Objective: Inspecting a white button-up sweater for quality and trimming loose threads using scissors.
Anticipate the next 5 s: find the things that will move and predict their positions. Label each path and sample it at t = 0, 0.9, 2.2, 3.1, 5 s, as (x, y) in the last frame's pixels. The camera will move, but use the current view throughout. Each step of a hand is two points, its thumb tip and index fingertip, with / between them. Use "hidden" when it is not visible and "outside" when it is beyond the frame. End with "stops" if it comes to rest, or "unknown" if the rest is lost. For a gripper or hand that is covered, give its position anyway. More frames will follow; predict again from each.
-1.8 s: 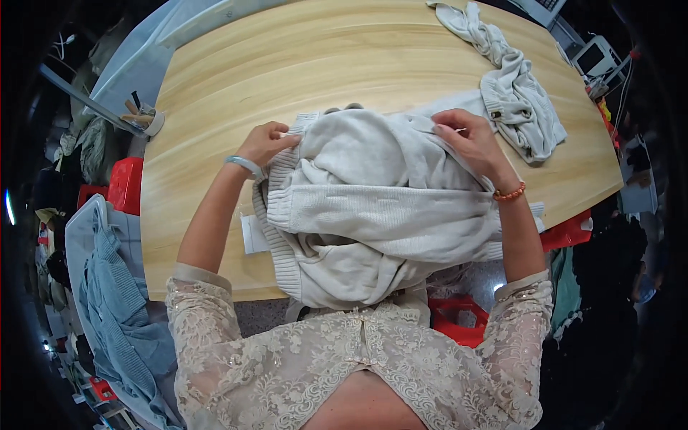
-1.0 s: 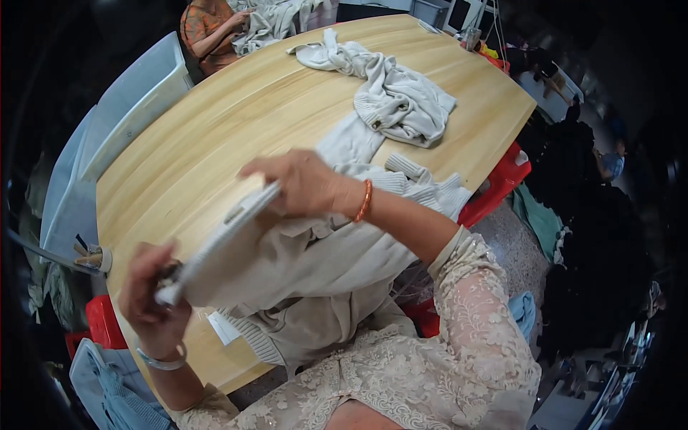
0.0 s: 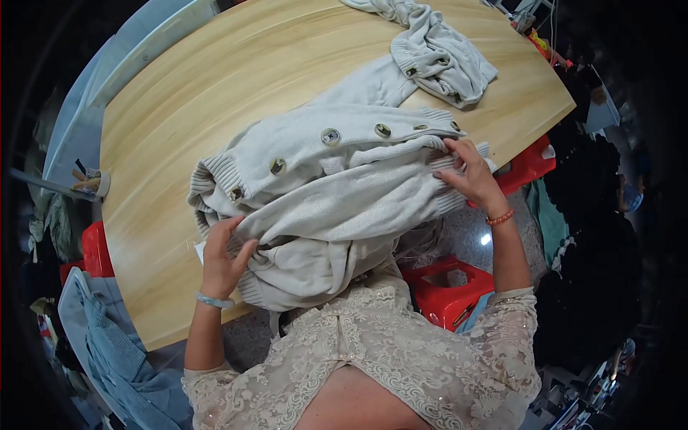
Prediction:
white button-up cardigan: (333, 188) (309, 197) (339, 170) (340, 173) (341, 183)
left hand: (249, 241)/(238, 221) (237, 238)/(238, 230) (232, 207)/(230, 197) (242, 208)/(242, 209) (291, 192)/(291, 179)
right hand: (447, 171)/(450, 142) (436, 155)/(445, 152) (258, 236)/(258, 220) (264, 226)/(256, 207) (312, 224)/(312, 219)

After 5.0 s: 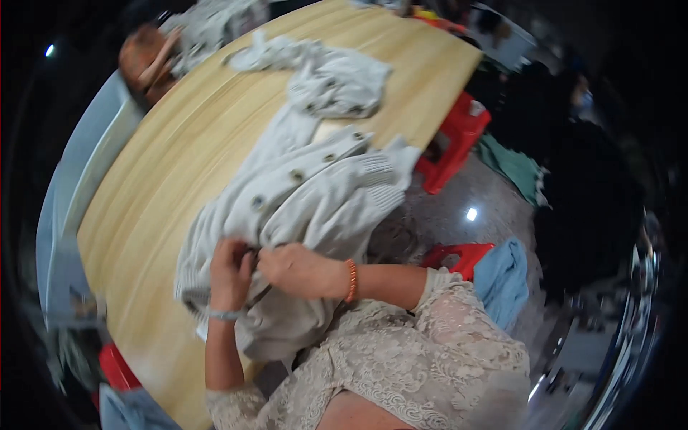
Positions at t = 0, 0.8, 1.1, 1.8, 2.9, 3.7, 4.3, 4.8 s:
white button-up cardigan: (285, 231) (293, 220) (292, 218) (292, 220) (276, 245) (302, 213) stops
left hand: (249, 255)/(244, 245) (237, 253)/(241, 256) (237, 256)/(240, 255) (233, 274)/(238, 259) (248, 287)/(244, 289) (270, 234)/(265, 224) (268, 253)/(270, 235) (256, 253)/(267, 239)
right hand: (276, 274)/(274, 270) (263, 265)/(259, 259) (256, 260)/(253, 253) (263, 263)/(258, 256) (300, 264)/(300, 258) (293, 259)/(289, 251) (287, 249)/(290, 240) (291, 251)/(283, 241)

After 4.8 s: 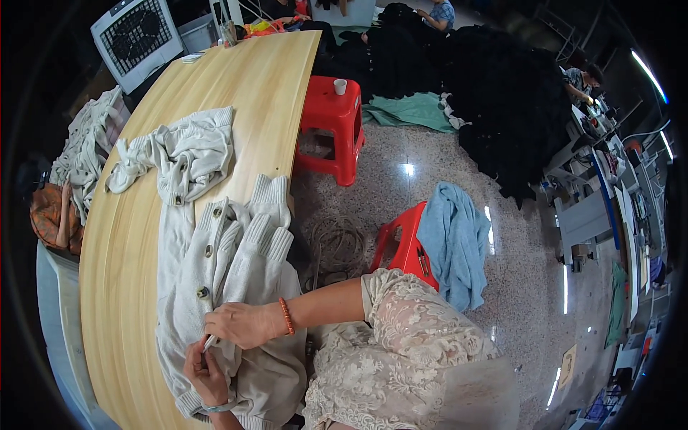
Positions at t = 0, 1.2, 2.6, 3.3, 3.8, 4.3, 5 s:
white button-up cardigan: (220, 298) (213, 326) (220, 306) (218, 323) (212, 320) (225, 306) (227, 310)
left hand: (207, 353)/(207, 338) (222, 349)/(210, 339) (226, 340)/(225, 327) (233, 338)/(225, 340) (231, 297)/(226, 279) (230, 292)/(229, 293) (232, 315)/(233, 300)
right hand: (230, 337)/(219, 332) (252, 329)/(252, 320) (247, 325)/(232, 318) (256, 329)/(251, 321) (267, 299)/(266, 293) (249, 299)/(243, 293) (256, 302)/(247, 296)

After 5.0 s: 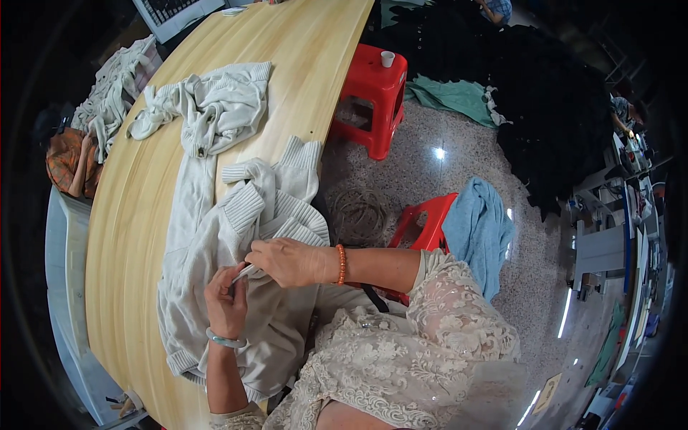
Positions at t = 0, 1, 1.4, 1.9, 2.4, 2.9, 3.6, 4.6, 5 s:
white button-up cardigan: (237, 274) (224, 297) (233, 298) (239, 276) (236, 287) (226, 289) (231, 298) (180, 327) (180, 145)
left hand: (241, 280)/(244, 265) (262, 248)/(263, 234) (253, 237)/(248, 224) (256, 228)/(255, 231) (261, 230)/(259, 231) (261, 249)/(261, 236) (257, 252)/(260, 244) (219, 275)/(164, 269) (176, 267)/(56, 190)
right hand: (268, 270)/(260, 263) (295, 257)/(292, 249) (293, 239)/(290, 232) (276, 238)/(272, 229) (278, 248)/(270, 227) (277, 250)/(266, 230) (285, 240)/(270, 237) (221, 269)/(174, 220) (203, 108)/(209, 50)

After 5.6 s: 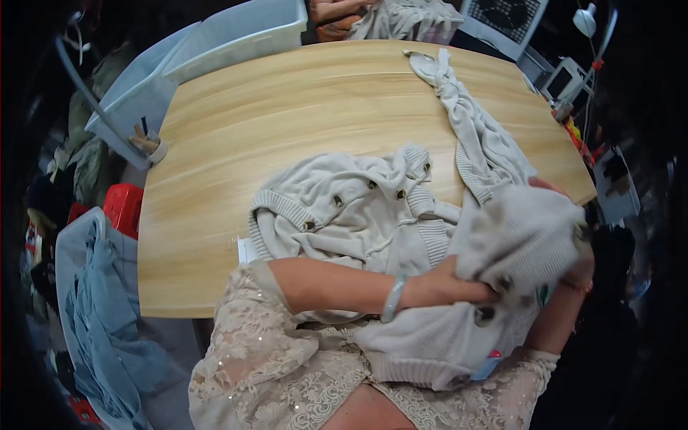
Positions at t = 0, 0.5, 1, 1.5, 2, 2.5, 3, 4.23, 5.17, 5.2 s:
white button-up cardigan: (495, 279) (262, 205) (158, 205) (413, 242) (394, 281) (245, 10) hidden hidden hidden hidden
white button-up cardigan: (349, 215) (349, 215) (349, 215) (349, 215) (349, 215) (349, 215) (352, 230) (323, 218) (353, 242) (353, 243)
knotted white knitwear bundle: (482, 140) (489, 154) (494, 159) stops
left hand: (491, 301)/(507, 266) (329, 253)/(334, 234) (343, 272)/(346, 251) (402, 311)/(414, 296) (369, 252)/(400, 267) outside (297, 252)/(299, 222) (238, 187)/(242, 174) (298, 307)/(303, 292) (300, 303)/(302, 287)
right hand: (568, 227)/(538, 181) (474, 198)/(482, 183) (426, 210)/(439, 159) (444, 311)/(435, 266) (448, 286)/(443, 283) (438, 243)/(429, 238) (401, 243)/(400, 225) (464, 129)/(451, 108) (332, 328)/(327, 297) (326, 328)/(320, 293)

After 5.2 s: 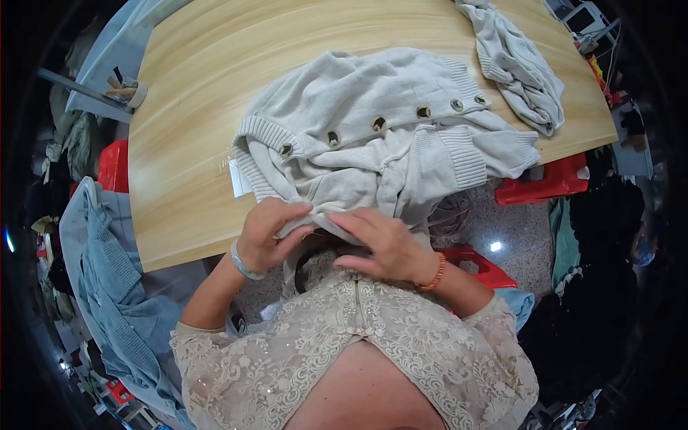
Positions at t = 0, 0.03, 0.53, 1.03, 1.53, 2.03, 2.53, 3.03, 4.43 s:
white button-up cardigan: (365, 145) (366, 145) (371, 137) (369, 137) (385, 142) (402, 142) (381, 145) (360, 130) (389, 141)
left hand: (303, 231)/(307, 211) (305, 225)/(305, 206) (295, 239)/(301, 188) (301, 220)/(314, 189) (290, 216)/(305, 199) (244, 186)/(249, 189) (278, 165)/(280, 163) (287, 198)/(288, 191) (279, 167)/(281, 152)
right hand: (345, 254)/(337, 216) (337, 255)/(328, 212) (407, 168)/(397, 165) (396, 170)/(388, 166) (370, 188)/(375, 163) (478, 200)/(473, 176) (519, 103)/(523, 100) (308, 193)/(301, 183) (296, 170)/(295, 153)

